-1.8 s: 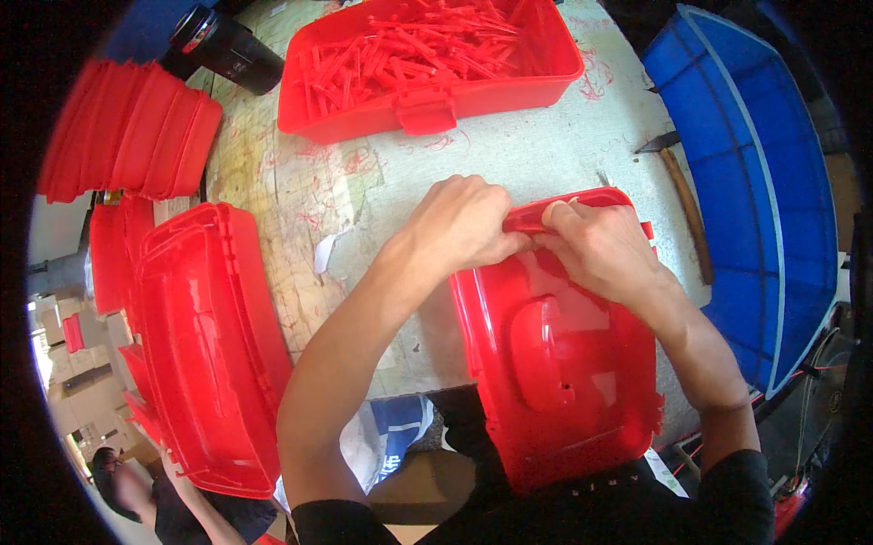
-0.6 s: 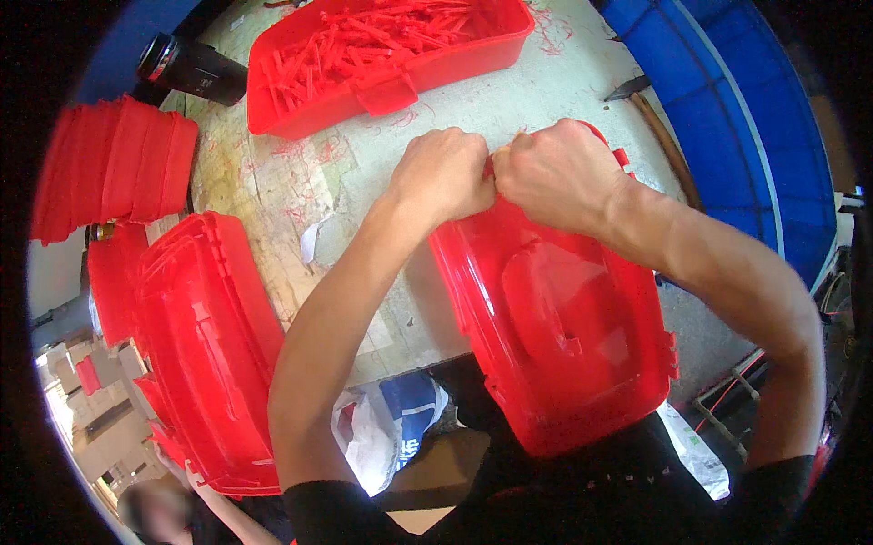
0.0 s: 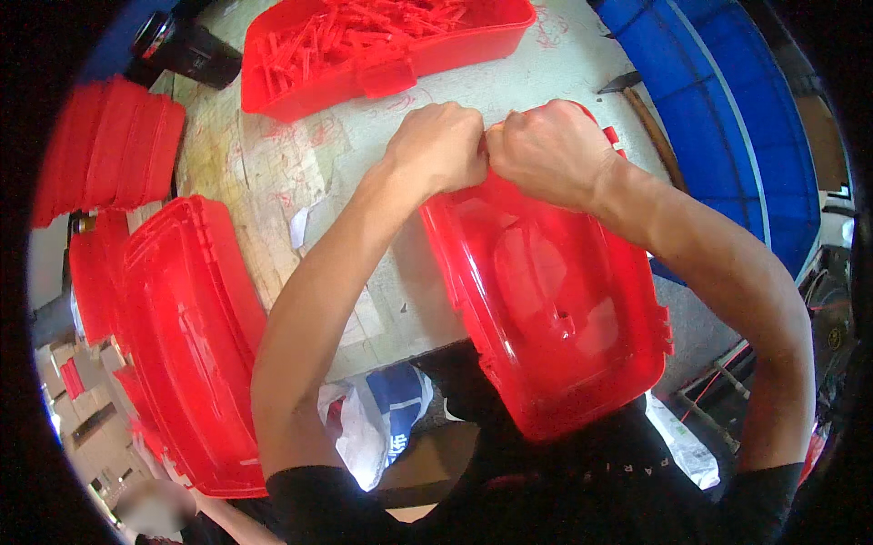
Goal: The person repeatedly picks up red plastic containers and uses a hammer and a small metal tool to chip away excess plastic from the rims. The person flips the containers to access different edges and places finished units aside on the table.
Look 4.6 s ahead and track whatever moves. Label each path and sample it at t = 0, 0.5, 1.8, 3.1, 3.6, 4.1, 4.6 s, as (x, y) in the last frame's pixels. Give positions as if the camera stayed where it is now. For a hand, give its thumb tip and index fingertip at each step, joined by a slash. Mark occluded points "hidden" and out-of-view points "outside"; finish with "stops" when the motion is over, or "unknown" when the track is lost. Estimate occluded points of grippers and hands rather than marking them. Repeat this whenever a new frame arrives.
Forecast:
red plastic toolbox lid: (548, 283) (548, 271) (480, 259) (490, 300) (500, 306) (500, 295) (501, 298)
left hand: (468, 160)/(457, 155) (462, 157)/(456, 151) (347, 343)/(331, 341) (436, 183)/(419, 164) (469, 194)/(433, 180) (453, 178)/(427, 171) (445, 176)/(429, 168)
right hand: (519, 155)/(524, 155) (510, 148)/(516, 150) outside (501, 167)/(504, 160) (491, 174)/(511, 171) (474, 167)/(503, 163) (491, 162)/(506, 161)

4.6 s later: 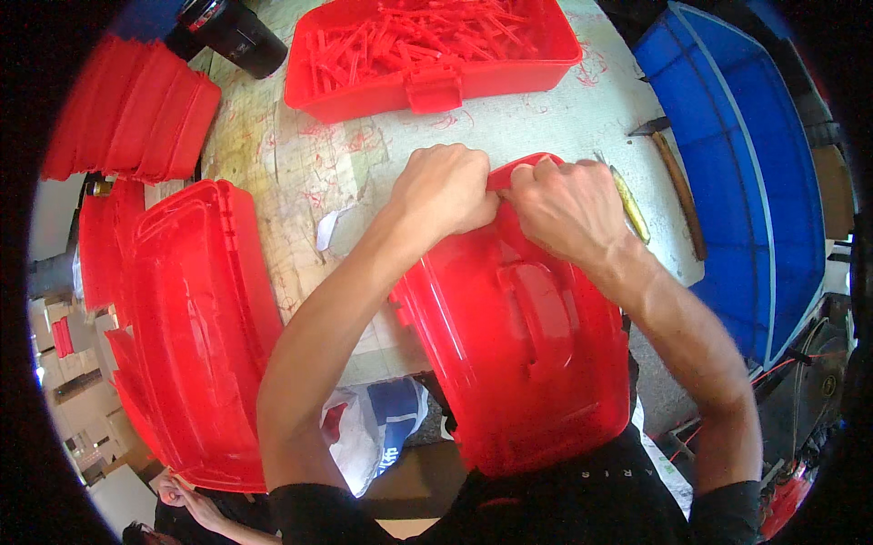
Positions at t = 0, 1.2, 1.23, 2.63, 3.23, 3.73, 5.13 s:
red plastic toolbox lid: (518, 324) (514, 330) (514, 330) (503, 319) (504, 320) (510, 319) (500, 317)
left hand: (477, 199)/(462, 189) (473, 189)/(460, 184) (473, 189)/(459, 183) (474, 194)/(448, 185) (469, 199)/(455, 189) (475, 198)/(455, 192) (460, 184)/(449, 173)
right hand: (524, 192)/(538, 192) (521, 180)/(529, 187) (520, 179)/(528, 185) (516, 183)/(524, 182) (522, 210)/(527, 206) (520, 198)/(523, 191) (510, 181)/(513, 174)

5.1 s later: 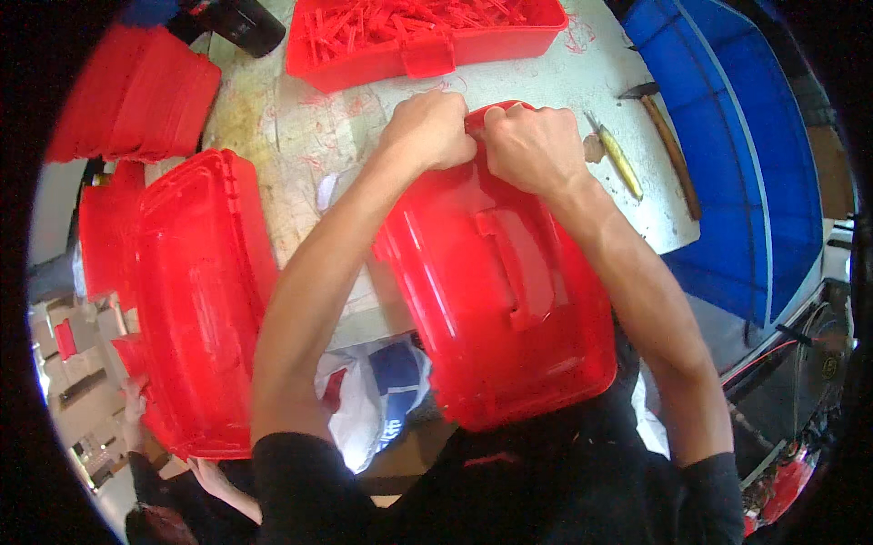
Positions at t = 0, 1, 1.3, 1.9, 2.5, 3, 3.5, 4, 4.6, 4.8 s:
red plastic toolbox lid: (498, 272) (410, 286) (559, 340) (638, 325) (480, 159) (510, 161) (521, 198) (498, 141) (450, 182) (467, 173)
small red plastic pin: hidden hidden (594, 298) (558, 304) (544, 288) (550, 298) (553, 299) (535, 288) (533, 295) (529, 293)
hammer with wooden handle: (668, 144) (668, 144) (668, 144) (668, 144) (668, 144) (668, 144) (668, 144) (668, 144) (668, 144) (681, 165)
left hand: (456, 144)/(445, 135) (309, 394)/(253, 371) (524, 471)/(251, 165) (659, 328)/(704, 207) unknown
right hand: (504, 139)/(507, 133) (576, 209)/(578, 211) (598, 309)/(594, 324) (565, 307)/(563, 324) (548, 293)/(546, 312) (553, 305)/(548, 324) (557, 305)/(552, 324) (590, 331)/(603, 320) (644, 270)/(643, 222) (673, 168)/(678, 137)

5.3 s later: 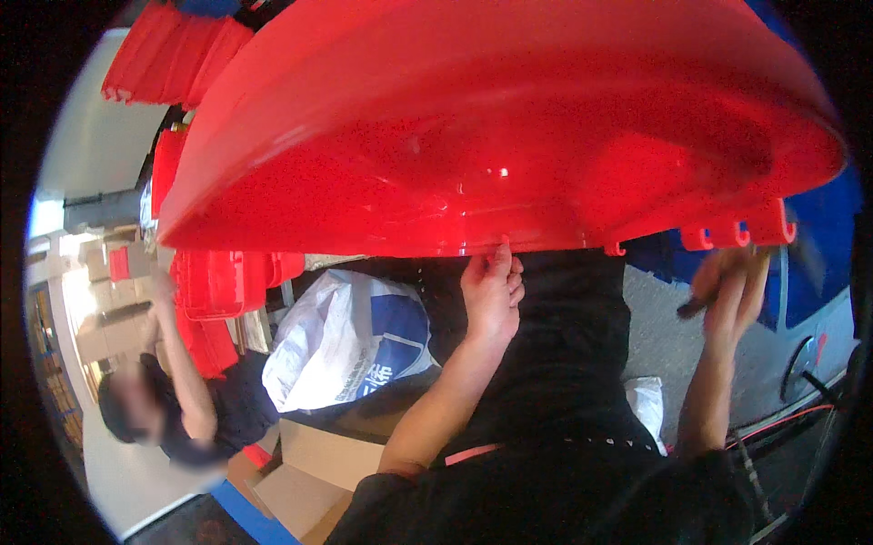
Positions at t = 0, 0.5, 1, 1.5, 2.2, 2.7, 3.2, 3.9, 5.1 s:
red plastic toolbox lid: (491, 136) (498, 122) (503, 119) (487, 97) (412, 171) (420, 183) (440, 183) (450, 177) (433, 194)
small red plastic pin: (505, 244) (510, 243) (508, 256) (506, 268) hidden hidden hidden hidden hidden
hammer with wooden handle: (743, 272) (548, 247) (545, 247) (752, 232) (657, 121) stops
small yellow-handled trimming knife: hidden hidden hidden hidden (575, 78) (619, 170) (587, 106) (555, 88) (464, 65)
left hand: (503, 243)/(503, 246) (510, 242)/(508, 243) (512, 241)/(508, 243) (492, 230)/(506, 234) (509, 259)/(508, 239) (510, 136)/(510, 114) (493, 120)/(473, 103) (493, 119)/(474, 102) (505, 112)/(485, 103)
right hand: (721, 253)/(714, 225) (563, 280)/(562, 242) (560, 275)/(560, 232) (715, 239)/(724, 200) (575, 121)/(587, 100) (618, 233)/(603, 230) (570, 171)/(561, 175) (555, 151)/(550, 174) (579, 122)/(587, 133)

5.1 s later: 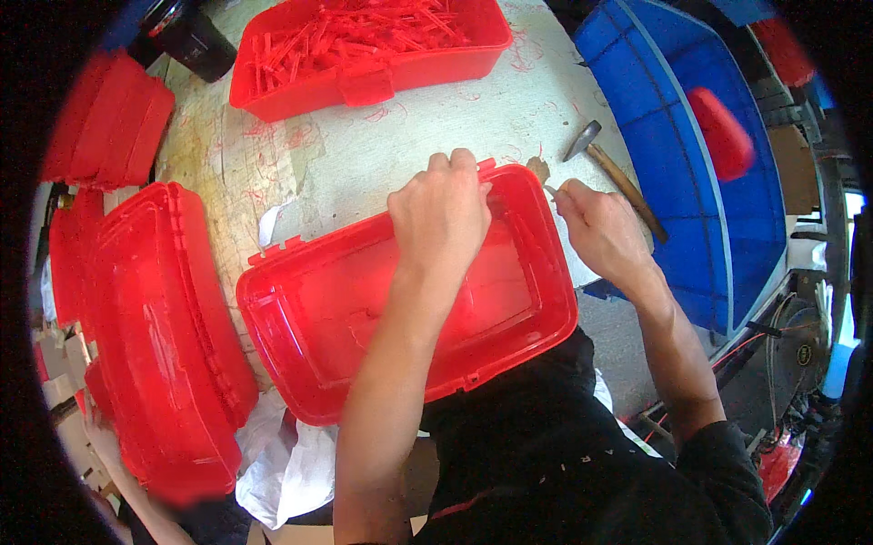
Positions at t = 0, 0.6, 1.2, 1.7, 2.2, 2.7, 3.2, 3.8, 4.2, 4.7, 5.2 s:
red plastic toolbox lid: (409, 293) (408, 295) (413, 291) (384, 296) (451, 274) (438, 259) (438, 253) (423, 253) (422, 252) (425, 250) (417, 233)
small yellow-handled trimming knife: (559, 198) (568, 213) (593, 318) (605, 214) (590, 285) (578, 255) (548, 390) (600, 231) (599, 281) (599, 324) (610, 288)
left hand: (482, 187)/(458, 176) (484, 182)/(463, 168) (478, 179)/(454, 161) (358, 181)/(323, 183) (411, 250)/(381, 192) (469, 183)/(448, 162) (473, 173)/(445, 154) (493, 169)/(462, 150) (494, 163)/(464, 142) (486, 165)/(455, 146) (419, 169)/(414, 135)
right hand: (563, 197)/(565, 205) (573, 211)/(575, 221) (602, 315)/(602, 325) (587, 216)/(599, 211) (589, 286)/(575, 289) (570, 256)/(555, 271) (551, 380)/(546, 374) (606, 235)/(605, 241) (606, 286)/(604, 291) (588, 339)/(597, 334) (585, 302)/(597, 280)

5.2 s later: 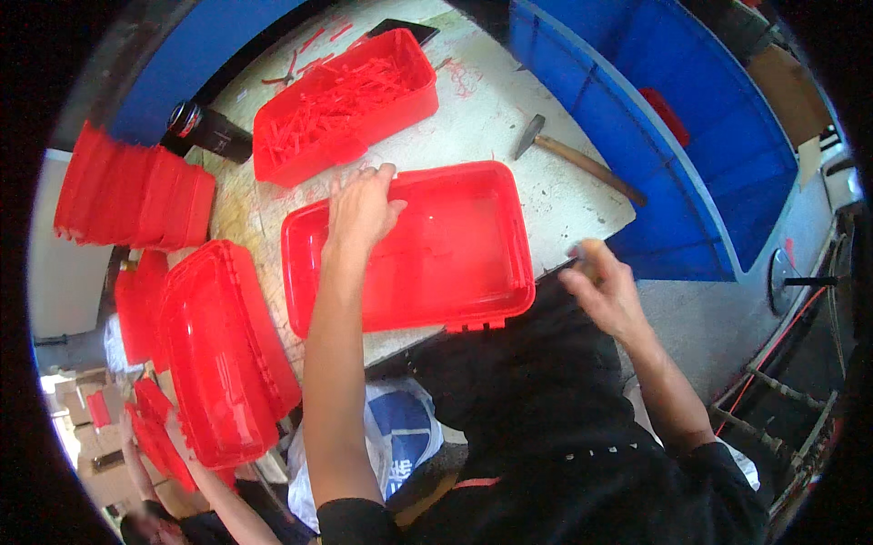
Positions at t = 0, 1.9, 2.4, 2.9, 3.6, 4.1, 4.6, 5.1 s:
red plastic toolbox lid: (218, 354) (212, 298) (409, 258) stops
small yellow-handled trimming knife: (580, 259) (542, 194) stops
left hand: (399, 200)/(390, 174) (131, 310)/(123, 268) (410, 413)/(408, 400) (416, 415)/(417, 415) (349, 450)/(345, 444) (411, 419)/(409, 423) (374, 443)/(374, 443) (333, 489)/(328, 486)
right hand: (563, 279)/(572, 256) (610, 175)/(597, 167) (565, 215)/(555, 202) (509, 363)/(501, 356) (471, 405)/(463, 397) (513, 377)/(503, 371) (446, 412)/(434, 406) (454, 437)/(437, 432)

